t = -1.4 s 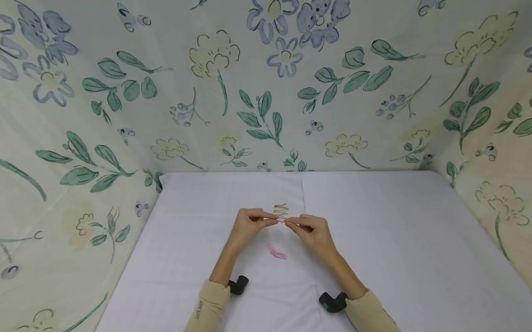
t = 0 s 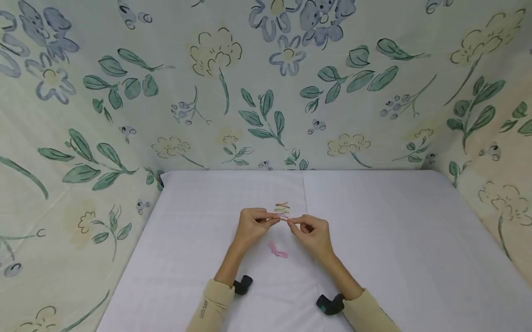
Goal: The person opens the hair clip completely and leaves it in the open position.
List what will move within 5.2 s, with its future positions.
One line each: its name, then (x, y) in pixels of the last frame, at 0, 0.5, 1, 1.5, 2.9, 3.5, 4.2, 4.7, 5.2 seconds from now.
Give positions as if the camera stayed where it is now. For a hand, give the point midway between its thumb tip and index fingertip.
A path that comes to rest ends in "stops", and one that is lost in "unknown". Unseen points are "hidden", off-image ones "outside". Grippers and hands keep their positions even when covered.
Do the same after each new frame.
left hand: (284, 220) (283, 223) (281, 221) (279, 222) (275, 218) (270, 237) (272, 253) (274, 248) (279, 247)
right hand: (293, 224) (293, 224) (291, 223) (290, 223) (290, 222) (289, 242) (285, 256) (288, 255) (290, 247)

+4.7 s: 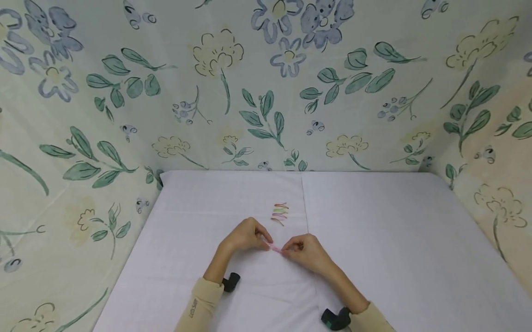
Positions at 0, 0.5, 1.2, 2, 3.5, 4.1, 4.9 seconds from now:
pink snap hair clip: (270, 245) (279, 244) (280, 231) (281, 235) (282, 230) (282, 225) (277, 224)
left hand: (274, 247) (278, 246) (281, 226) (286, 240) (281, 231) (282, 226) (277, 225)
right hand: (287, 254) (289, 246) (286, 236) (286, 236) (290, 232) (290, 229) (284, 228)

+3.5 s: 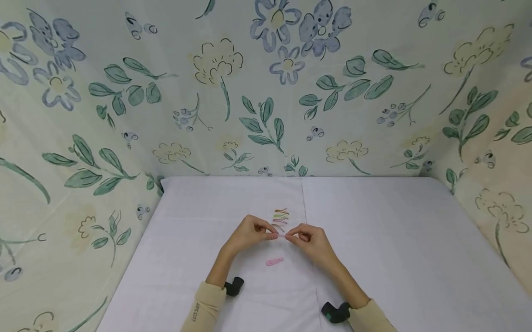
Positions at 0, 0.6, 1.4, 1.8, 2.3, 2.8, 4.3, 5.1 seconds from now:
pink snap hair clip: (274, 261) (274, 261) (274, 261) (274, 261) (274, 261) (274, 261) (277, 253) (280, 243)
left hand: (281, 237) (282, 232) (277, 231) (276, 235) (279, 232) (275, 231) (273, 256) (277, 244)
right hand: (290, 238) (290, 234) (284, 234) (285, 238) (290, 234) (290, 232) (288, 253) (288, 244)

